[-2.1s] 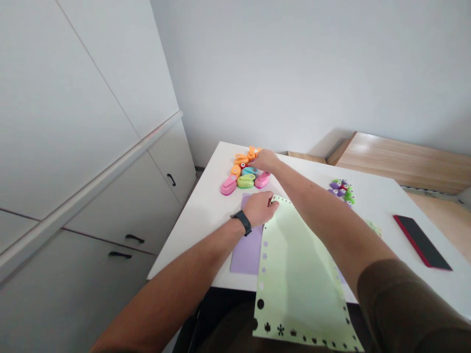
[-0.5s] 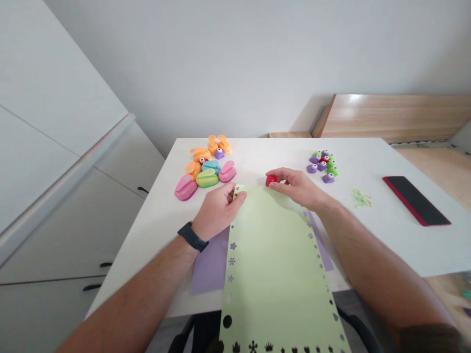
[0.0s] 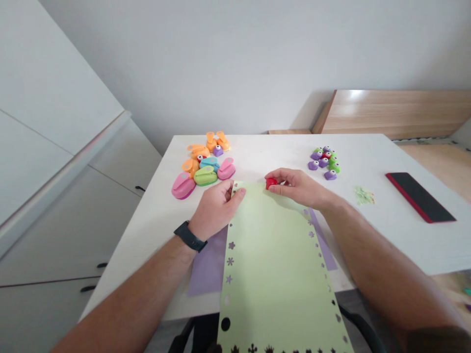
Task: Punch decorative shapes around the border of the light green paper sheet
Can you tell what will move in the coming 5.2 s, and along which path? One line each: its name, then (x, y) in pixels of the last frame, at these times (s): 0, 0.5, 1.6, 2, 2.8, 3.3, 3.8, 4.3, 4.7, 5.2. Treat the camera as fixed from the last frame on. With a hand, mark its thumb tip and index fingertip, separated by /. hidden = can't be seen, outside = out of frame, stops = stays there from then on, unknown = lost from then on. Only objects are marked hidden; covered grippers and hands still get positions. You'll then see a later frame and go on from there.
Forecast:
left hand: (245, 191)/(233, 200) (245, 192)/(232, 201) (246, 192)/(234, 201) (247, 193)/(236, 202) (248, 193)/(238, 202) (247, 193)/(237, 203) (248, 193)/(236, 202) (248, 194)/(237, 202) (248, 194)/(237, 203) (253, 194)/(248, 196)
right hand: (270, 188)/(266, 183) (270, 193)/(265, 184) (271, 196)/(267, 189) (271, 198)/(268, 190) (271, 198)/(268, 191) (271, 198)/(268, 191) (270, 198)/(266, 191) stops

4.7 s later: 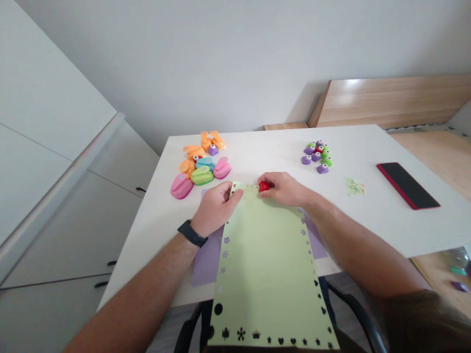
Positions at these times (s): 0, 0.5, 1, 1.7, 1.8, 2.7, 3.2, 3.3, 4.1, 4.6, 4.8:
left hand: (242, 192)/(233, 200) (247, 192)/(243, 193) (247, 189)/(246, 188) (248, 190)/(246, 188) (248, 190)/(246, 188) (249, 189)/(247, 189) (249, 190)/(247, 189) (249, 190)/(247, 189) (267, 204)/(261, 181) (266, 204)/(261, 188) (265, 204)/(261, 189)

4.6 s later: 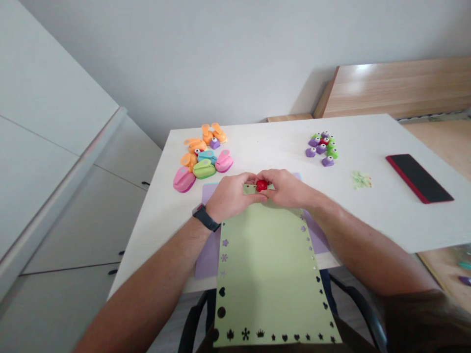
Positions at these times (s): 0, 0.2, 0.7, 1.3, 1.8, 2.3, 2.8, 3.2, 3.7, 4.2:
left hand: (268, 197)/(263, 181) (267, 197)/(263, 182) (267, 197)/(262, 182) (266, 200)/(261, 176) (250, 188)/(254, 179) stops
right hand: (262, 193)/(258, 188) (261, 194)/(257, 189) (262, 193)/(257, 188) (263, 194)/(256, 187) (262, 189)/(255, 182) (260, 189)/(253, 182) (260, 187)/(254, 182) (260, 186)/(255, 182) (259, 184)/(256, 183) (258, 181)/(256, 184)

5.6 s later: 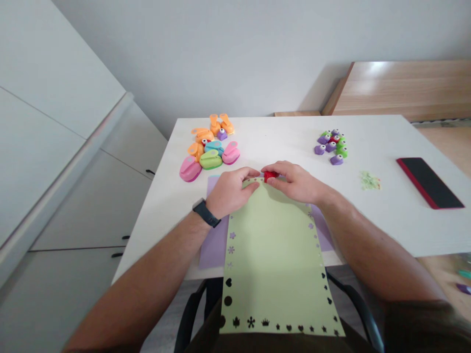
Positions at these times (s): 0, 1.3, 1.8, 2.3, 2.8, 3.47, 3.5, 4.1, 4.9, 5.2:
small red craft punch: (270, 176) (273, 173) (274, 170) (273, 167) (270, 169) (271, 167) (271, 167) (273, 166) (270, 169) (271, 170)
right hand: (270, 180)/(261, 177) (272, 177)/(266, 176) (273, 171)/(268, 169) (273, 170)/(267, 163) (269, 173)/(263, 166) (270, 169)/(265, 164) (270, 169)/(265, 164) (271, 169)/(267, 160) (268, 175)/(267, 168) (270, 176)/(266, 167)

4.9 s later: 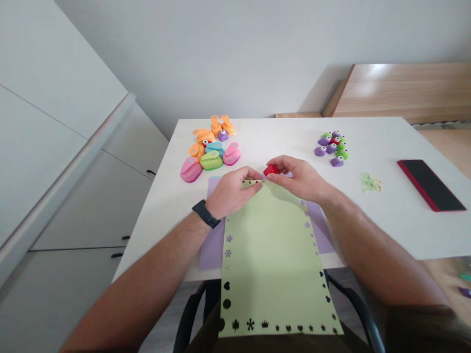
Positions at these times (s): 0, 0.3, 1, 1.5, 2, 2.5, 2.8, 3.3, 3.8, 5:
small red craft punch: (271, 171) (272, 171) (270, 174) (271, 174) (271, 179) (270, 180) (269, 180) (271, 181) (269, 181) (267, 183)
left hand: (261, 184)/(261, 179) (261, 183)/(263, 181) (260, 182)/(262, 183) (261, 183)/(261, 181) (261, 184)/(261, 181) (261, 184)/(262, 182) (261, 184)/(262, 182) (264, 186)/(263, 177) (278, 196)/(271, 176) (275, 196)/(270, 183)
right hand: (269, 176)/(268, 169) (270, 177)/(267, 168) (269, 183)/(262, 169) (270, 182)/(263, 169) (269, 187)/(263, 175) (269, 188)/(264, 182) (269, 188)/(265, 182) (269, 188)/(266, 184) (273, 190)/(265, 185) (269, 191)/(266, 189)

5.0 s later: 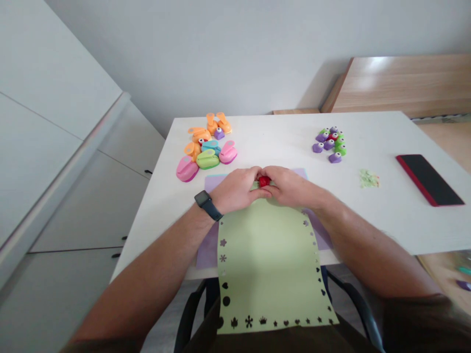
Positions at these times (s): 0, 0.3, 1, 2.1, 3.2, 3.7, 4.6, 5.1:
small red craft punch: (263, 181) (263, 181) (264, 178) (270, 163) (326, 150) (346, 154) (304, 156) (294, 175)
left hand: (271, 194)/(266, 181) (270, 191)/(266, 180) (272, 197)/(269, 171) (255, 183)/(259, 171) stops
right hand: (266, 189)/(263, 187) (265, 188)/(264, 186) (266, 186)/(258, 180) (270, 166)/(265, 158) (320, 144)/(321, 150) (339, 164)/(340, 166) (294, 157)/(291, 156) (281, 171)/(278, 178)

